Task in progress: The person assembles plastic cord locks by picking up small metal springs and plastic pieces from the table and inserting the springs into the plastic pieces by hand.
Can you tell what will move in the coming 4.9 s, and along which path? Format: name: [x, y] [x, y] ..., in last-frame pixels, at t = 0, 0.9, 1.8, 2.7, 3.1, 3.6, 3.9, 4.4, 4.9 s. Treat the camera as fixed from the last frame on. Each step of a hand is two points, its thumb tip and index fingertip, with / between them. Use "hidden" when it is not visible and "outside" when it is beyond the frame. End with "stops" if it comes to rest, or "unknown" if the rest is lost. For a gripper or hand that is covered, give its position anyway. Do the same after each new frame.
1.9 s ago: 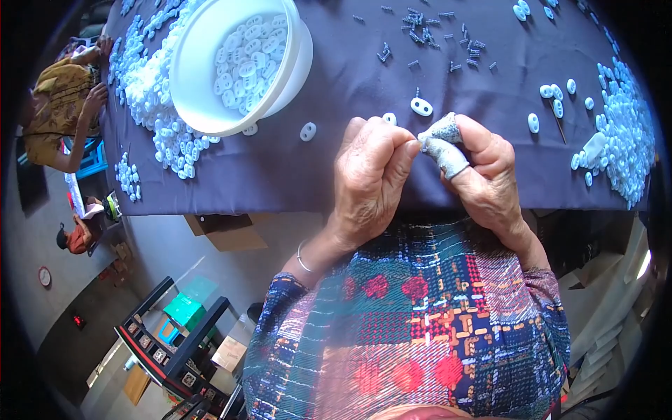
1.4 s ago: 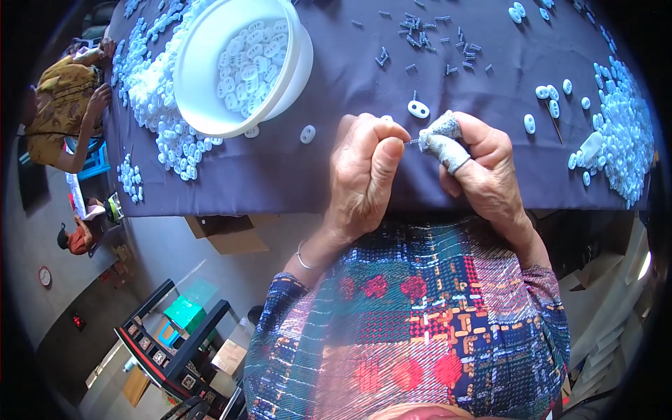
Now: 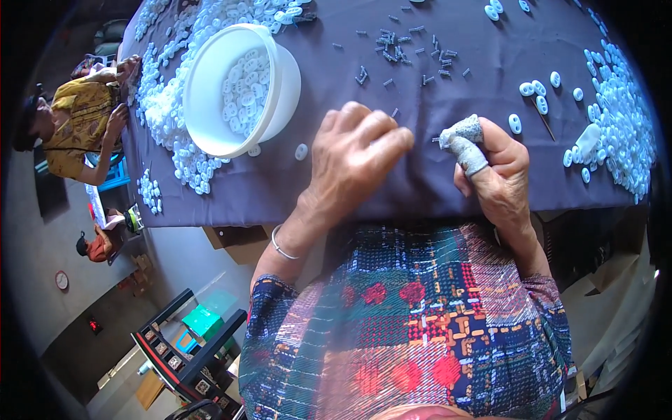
white oval cord lock housing: hidden [393, 164] [390, 170] [389, 178] [386, 181] stops
small white plastic plunger: [444, 139] [437, 156] [437, 157] [413, 171] [405, 174] [400, 174] [402, 175] [397, 175] [394, 176]
small metal spring: [436, 140] [429, 156] [430, 157] [405, 173] [399, 178] [395, 178] [396, 180] hidden hidden
left hand: [394, 150]/[402, 141] [393, 174]/[381, 165] [386, 176]/[383, 163] [385, 182]/[382, 171] stops
right hand: [450, 144]/[444, 139] [446, 161]/[443, 153] [446, 164]/[443, 154] [424, 177]/[422, 168] [416, 182]/[416, 178] [415, 183]/[416, 177] [415, 183]/[417, 177] [410, 184]/[413, 180] [407, 184]/[408, 180]

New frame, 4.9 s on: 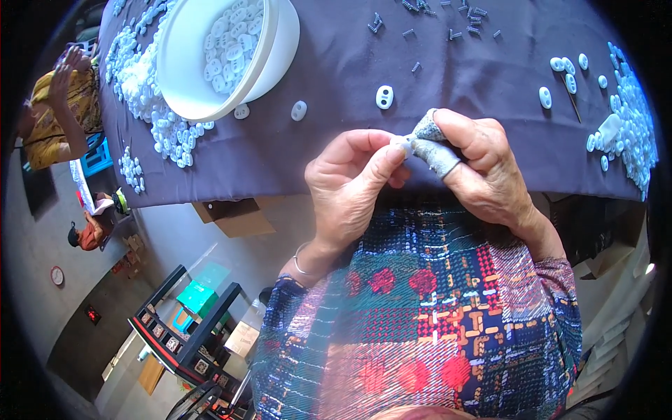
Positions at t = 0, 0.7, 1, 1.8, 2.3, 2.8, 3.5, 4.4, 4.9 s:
white oval cord lock housing: [401, 146] [402, 141] [402, 130] [407, 137] [407, 138] [408, 142] [406, 131] hidden hidden
left hand: [396, 148]/[392, 137] [399, 147]/[393, 138] [389, 135]/[384, 126] [398, 138]/[400, 136] [397, 140]/[397, 137] [398, 141]/[398, 139] [394, 135]/[396, 132] [351, 57]/[343, 42] [396, 44]/[386, 37]
right hand: [426, 152]/[428, 147] [431, 154]/[433, 149] [415, 151]/[413, 122] [417, 158]/[422, 136] [414, 159]/[421, 145] [413, 161]/[410, 136] [410, 150]/[405, 118] [477, 97]/[476, 77] [469, 110]/[470, 93]

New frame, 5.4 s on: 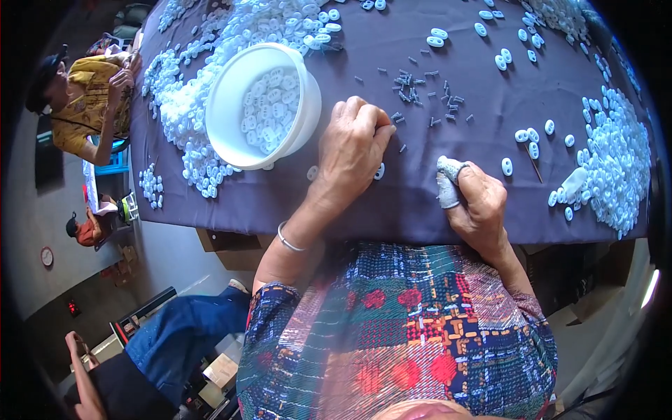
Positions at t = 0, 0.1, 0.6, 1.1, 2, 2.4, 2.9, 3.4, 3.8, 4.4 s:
white oval cord lock housing: [379, 170] [379, 170] [379, 170] [379, 170] [379, 170] [379, 170] [379, 170] [381, 170] [386, 181] [398, 176]
small metal spring: [397, 117] [397, 117] [400, 121] [416, 149] [394, 152] [380, 148] hidden hidden hidden hidden
left hand: [384, 129]/[380, 122] [385, 137]/[379, 131] [389, 120]/[382, 116] [406, 154]/[402, 148] [384, 153]/[384, 155] [376, 150]/[369, 142] [363, 160]/[357, 150] [382, 175]/[375, 166] [383, 183]/[381, 176] [387, 179]/[387, 170]
right hand: [444, 182]/[444, 168] [444, 182]/[444, 168] [442, 182]/[444, 169] [439, 169]/[436, 152] [420, 161]/[418, 152] [429, 164]/[426, 146] [445, 166]/[441, 145] [430, 180]/[423, 163] [443, 184]/[439, 162] [528, 172]/[533, 165]

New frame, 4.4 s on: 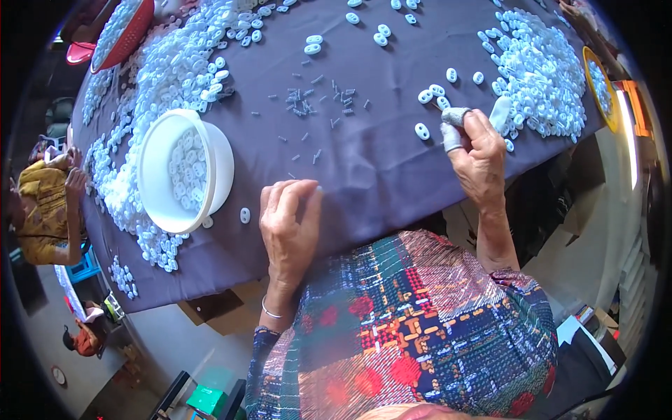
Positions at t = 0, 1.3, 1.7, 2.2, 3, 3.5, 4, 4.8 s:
left hand: [314, 195]/[309, 188] [317, 198]/[312, 193] [321, 202]/[314, 196] stops
right hand: [445, 128]/[446, 118] [423, 6]/outside outside [367, 32]/[360, 20] [383, 96]/[376, 79] [402, 129]/[390, 112] [434, 105]/[428, 87] [401, 119]/[391, 89]

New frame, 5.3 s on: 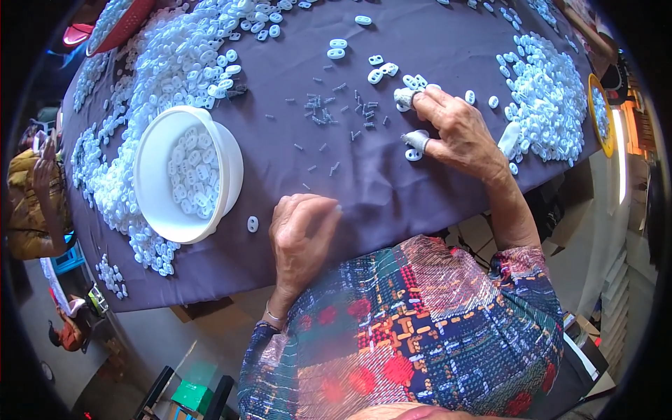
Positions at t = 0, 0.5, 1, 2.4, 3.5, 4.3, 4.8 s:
white oval cord lock housing: [338, 208] [338, 210] [337, 210] [325, 202] [315, 202] stops
small metal spring: [306, 186] [306, 186] [306, 186] [306, 186] [306, 186] [306, 186] [318, 195]
small white plastic plunger: hidden hidden hidden [374, 177] [356, 220] [356, 230] [361, 213]
left hand: [335, 212]/[329, 207] [334, 215]/[329, 208] [334, 215]/[328, 208] [326, 205]/[320, 200] [346, 223]/[350, 220] [344, 222]/[359, 230] [304, 187]/[301, 177]
right hand: [414, 134]/[411, 104] [444, 109]/[439, 93] [441, 116]/[442, 107] [384, 184]/[384, 169] [371, 217]/[361, 200] [376, 231]/[371, 225] [386, 188]/[382, 178]

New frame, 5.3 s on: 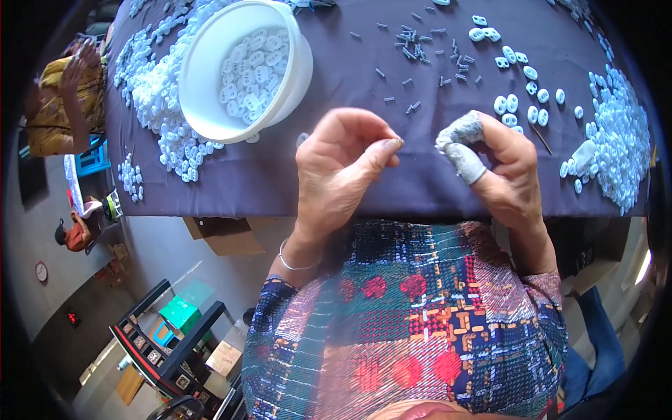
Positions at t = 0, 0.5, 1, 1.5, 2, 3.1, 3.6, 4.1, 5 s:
white oval cord lock housing: [383, 135] [383, 135] [383, 135] [383, 135] [383, 135] [383, 135] [383, 135] [382, 135] [399, 168]
small metal spring: [401, 142] [412, 168] [410, 174] [409, 169] [409, 159] [408, 156] [409, 150] [437, 145] [412, 168]
small white plastic plunger: [441, 145] [421, 163] [417, 173] [420, 167] [416, 160] [417, 154] [415, 153] [447, 147] [420, 165]
left hand: [393, 141]/[383, 131] [411, 169]/[394, 144] [405, 180]/[398, 157] [393, 164]/[391, 145] [407, 164]/[401, 164] [401, 154]/[398, 157] [404, 156]/[399, 160] [375, 141]/[369, 130] [391, 167]/[393, 156]
right hand: [450, 153]/[450, 143] [433, 170]/[436, 162] [431, 179]/[435, 170] [427, 172]/[428, 170] [428, 169]/[431, 163] [425, 161]/[425, 156] [422, 161]/[421, 160] [451, 155]/[452, 147] [430, 175]/[435, 168]

